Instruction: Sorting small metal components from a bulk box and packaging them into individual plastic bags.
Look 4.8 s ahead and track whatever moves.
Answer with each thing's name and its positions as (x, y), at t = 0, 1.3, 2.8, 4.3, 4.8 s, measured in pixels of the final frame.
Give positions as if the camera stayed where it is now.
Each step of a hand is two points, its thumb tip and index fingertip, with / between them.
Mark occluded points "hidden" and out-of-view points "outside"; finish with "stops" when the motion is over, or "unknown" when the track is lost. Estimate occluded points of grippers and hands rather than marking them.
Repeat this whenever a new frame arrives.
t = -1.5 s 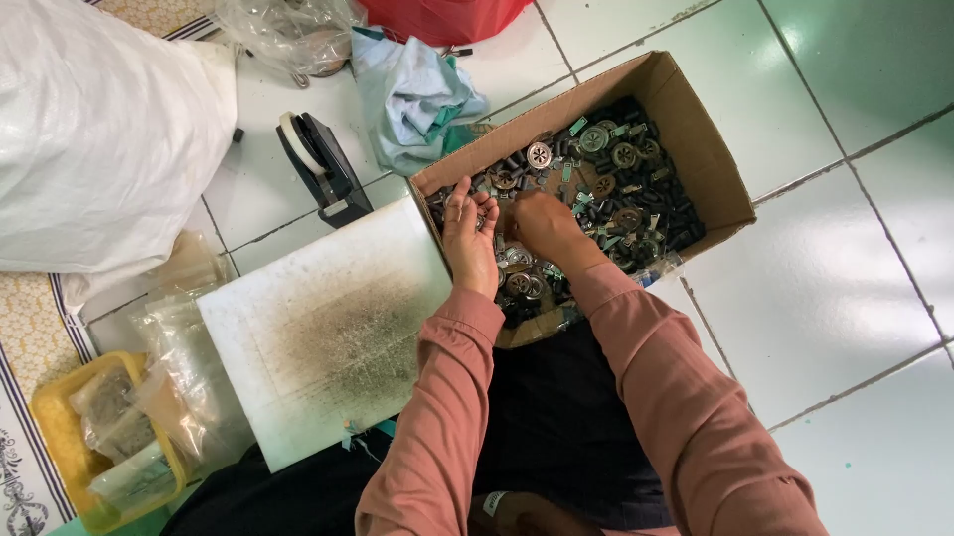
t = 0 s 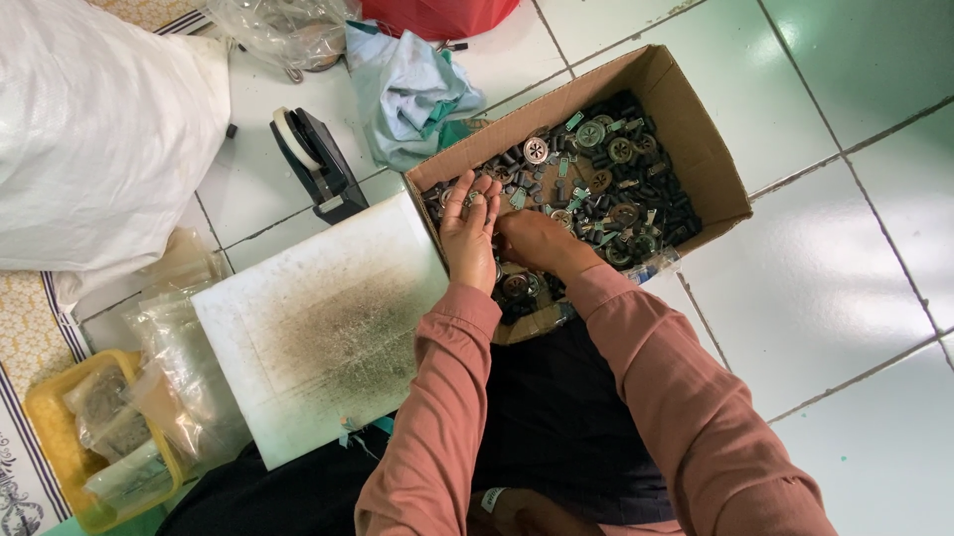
bunch of small metal clips: (474, 201) (494, 211) (483, 213) stops
right hand: (508, 253)/(505, 247) (521, 189)/(521, 183) (513, 189)/(510, 180) (505, 228)/(511, 218) (530, 229)/(523, 223)

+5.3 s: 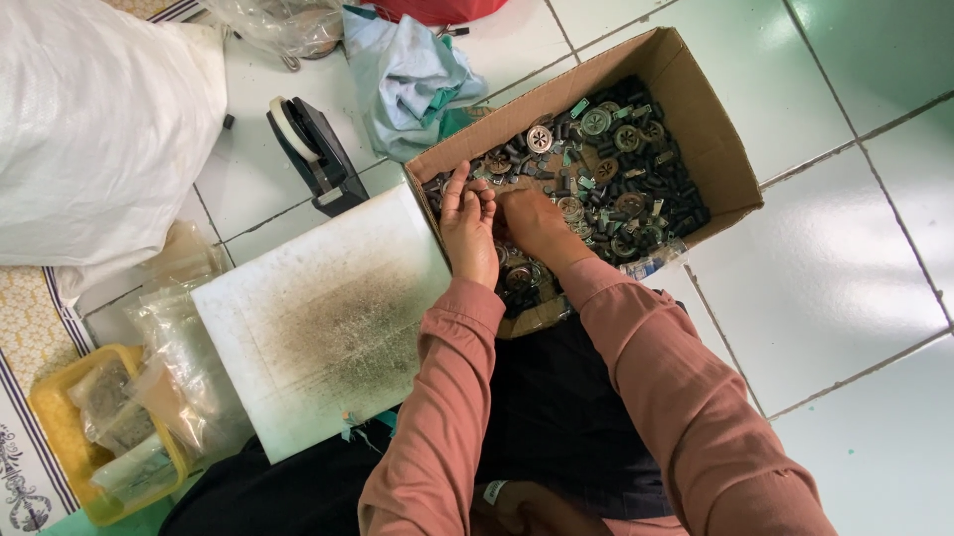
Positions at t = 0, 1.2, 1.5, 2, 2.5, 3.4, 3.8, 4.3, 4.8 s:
bunch of small metal clips: (480, 201) (262, 390) (306, 366) (325, 360) (325, 360) (325, 360) (325, 360) (334, 352) (345, 335)
teal fabric scrap: (373, 426) (373, 426) (373, 426) (373, 426) (362, 400) (377, 161) (384, 84) stops
left hand: (467, 195)/(465, 164) (279, 380)/(267, 345) (320, 360)/(306, 318) (312, 353)/(291, 316) (307, 374)/(334, 339) (293, 349)/(283, 322) (333, 352)/(317, 335) (326, 342)/(316, 335) (315, 363)/(295, 345)
right hand: (510, 213)/(511, 215) (462, 272)/(459, 249) (351, 330)/(349, 315) (353, 343)/(347, 331) (332, 405)/(332, 393) (345, 202)/(351, 183) (367, 225)/(356, 196) (357, 334)/(345, 315) (371, 361)/(360, 323)

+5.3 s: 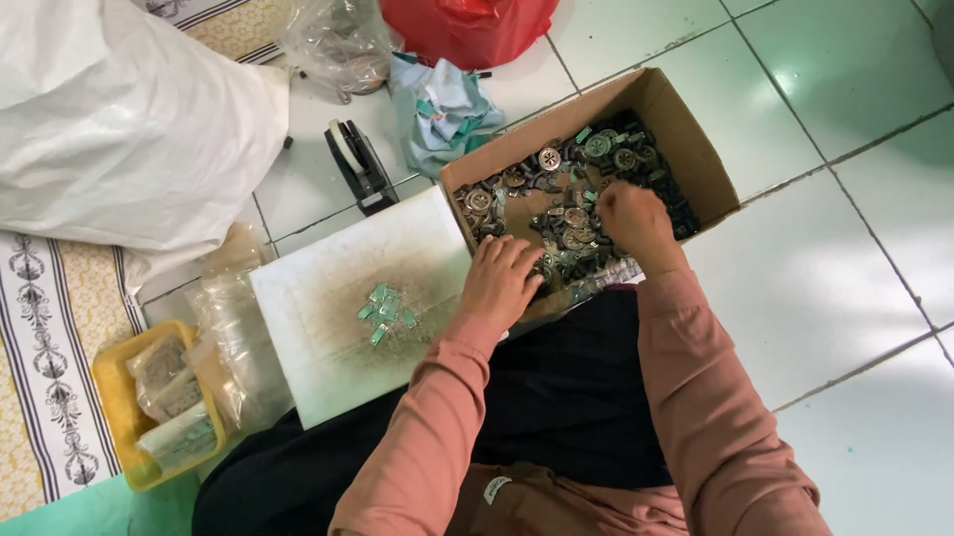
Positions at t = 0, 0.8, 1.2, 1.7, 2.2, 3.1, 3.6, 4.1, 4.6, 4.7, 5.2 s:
left hand: (541, 276)/(539, 252) (533, 279)/(546, 271) (532, 277)/(544, 269) (532, 278)/(540, 272) (531, 281)/(538, 272) (435, 312)/(437, 289) (377, 336)/(354, 314) (377, 326)/(361, 318) (383, 332)/(358, 308) (374, 326)/(356, 308) (366, 324)/(363, 309)
right hand: (599, 206)/(601, 203) (588, 219)/(561, 218) (575, 253)/(568, 224) (568, 240)/(566, 238) (564, 218)/(560, 212) (502, 255)/(505, 236) (356, 313)/(353, 302) (389, 317)/(380, 311) (401, 304)/(383, 293) (410, 300)/(398, 288) (385, 314)/(376, 313)

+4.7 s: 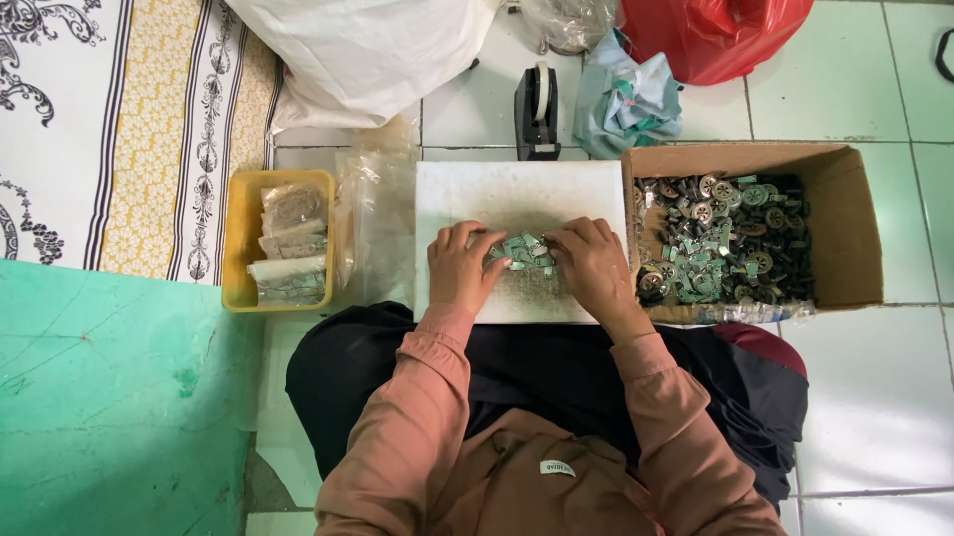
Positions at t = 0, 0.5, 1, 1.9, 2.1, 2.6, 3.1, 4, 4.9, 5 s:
clear plastic bag: (379, 225) (379, 225) (379, 225) (379, 225) (379, 225) (379, 225) (379, 225) (396, 268) (507, 332) (512, 330)
left hand: (506, 261)/(499, 238) (499, 256)/(505, 242) (512, 263)/(512, 251) (521, 276)/(507, 233) (521, 271)/(506, 232) (498, 248)/(499, 231) (400, 258)/(387, 230) (306, 232)/(329, 206) (387, 315)/(404, 332) (387, 322)/(404, 334)
right hand: (554, 252)/(549, 237) (536, 254)/(525, 249) (557, 264)/(547, 255) (539, 270)/(554, 232) (533, 268)/(544, 232) (541, 263)/(546, 241) (531, 227)/(530, 208) (401, 246)/(397, 233) (621, 333)/(620, 330) (629, 327)/(628, 321)

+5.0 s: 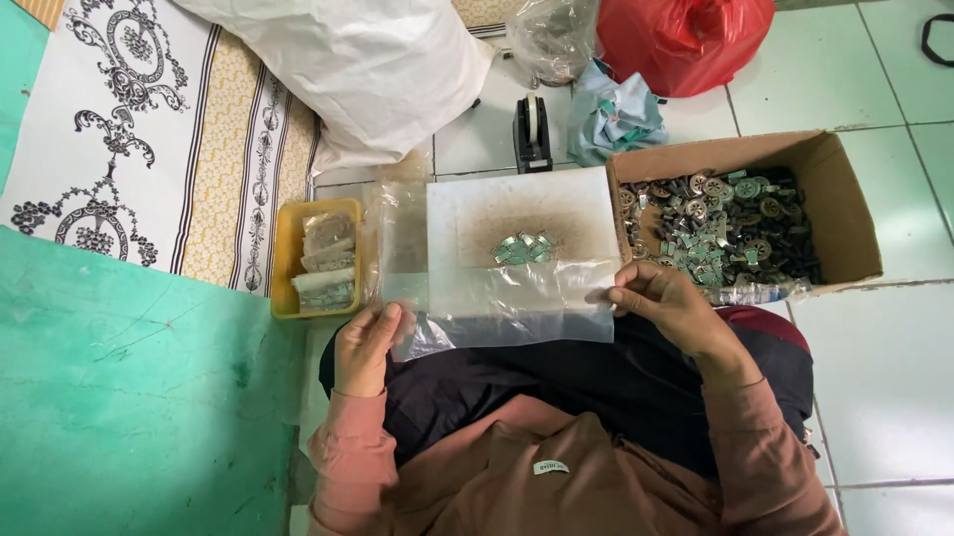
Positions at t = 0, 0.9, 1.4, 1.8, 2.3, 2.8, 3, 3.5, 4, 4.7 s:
clear plastic bag: (502, 307) (492, 304) (497, 327) (510, 341) (509, 316) (485, 292) (486, 316) (479, 319) (502, 305) (465, 294)
left hand: (396, 302)/(412, 316) (528, 352)/(502, 337) (479, 333)/(484, 337) (506, 358)/(511, 371) (520, 353)/(512, 339) (429, 298)/(429, 297) (491, 309)/(457, 282) (489, 297)/(485, 271) (489, 300)/(479, 263) (533, 317)/(518, 260)
right hand: (606, 298)/(607, 294) (505, 337)/(510, 336) (511, 334)/(514, 338) (531, 312)/(526, 334) (546, 298)/(544, 299) (571, 280)/(567, 275) (543, 290)/(541, 284) (496, 349)/(504, 320) (545, 300)/(537, 304) (498, 314)/(492, 282)

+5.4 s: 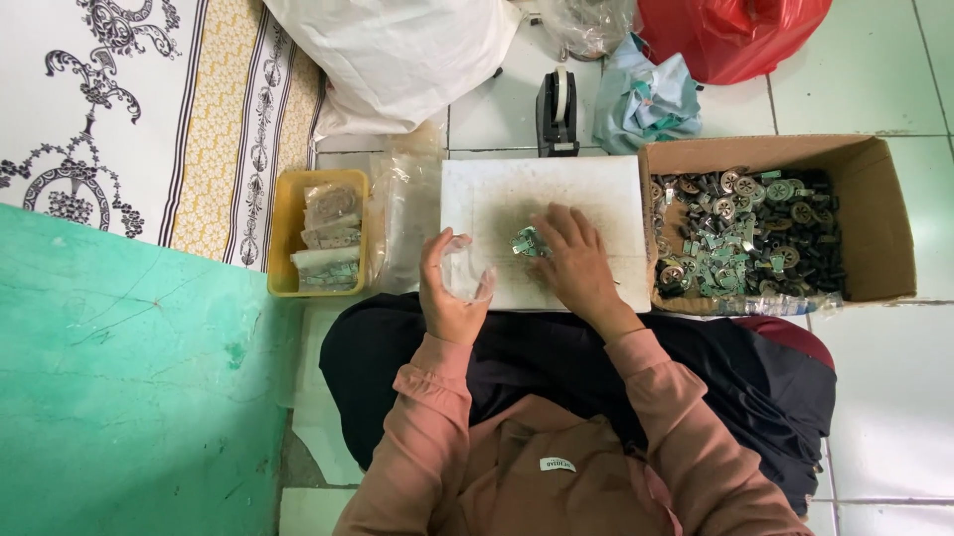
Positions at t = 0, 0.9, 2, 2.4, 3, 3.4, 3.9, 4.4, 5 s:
bunch of small metal clips: (531, 241) (539, 247) (541, 279) (543, 262) (538, 246) (549, 252) (560, 255) (524, 271) (549, 249)
clear plastic bag: (462, 270) (468, 283) (530, 293) (517, 299) (434, 273) (474, 270) (499, 252) (521, 272) (470, 260)
left hand: (488, 264)/(447, 228) (500, 276)/(444, 220) (566, 313)/(540, 241) (546, 310)/(518, 242) (459, 277)/(413, 216) (506, 272)/(463, 207) (534, 273)/(499, 205) (549, 277)/(523, 205) (496, 269)/(460, 201)
right hand: (530, 259)/(531, 217) (559, 264)/(557, 252) (523, 287)/(521, 269) (540, 241)/(528, 236) (539, 263)/(531, 252) (553, 259)/(550, 245) (564, 238)/(566, 227) (515, 259)/(509, 253) (533, 286)/(570, 236)

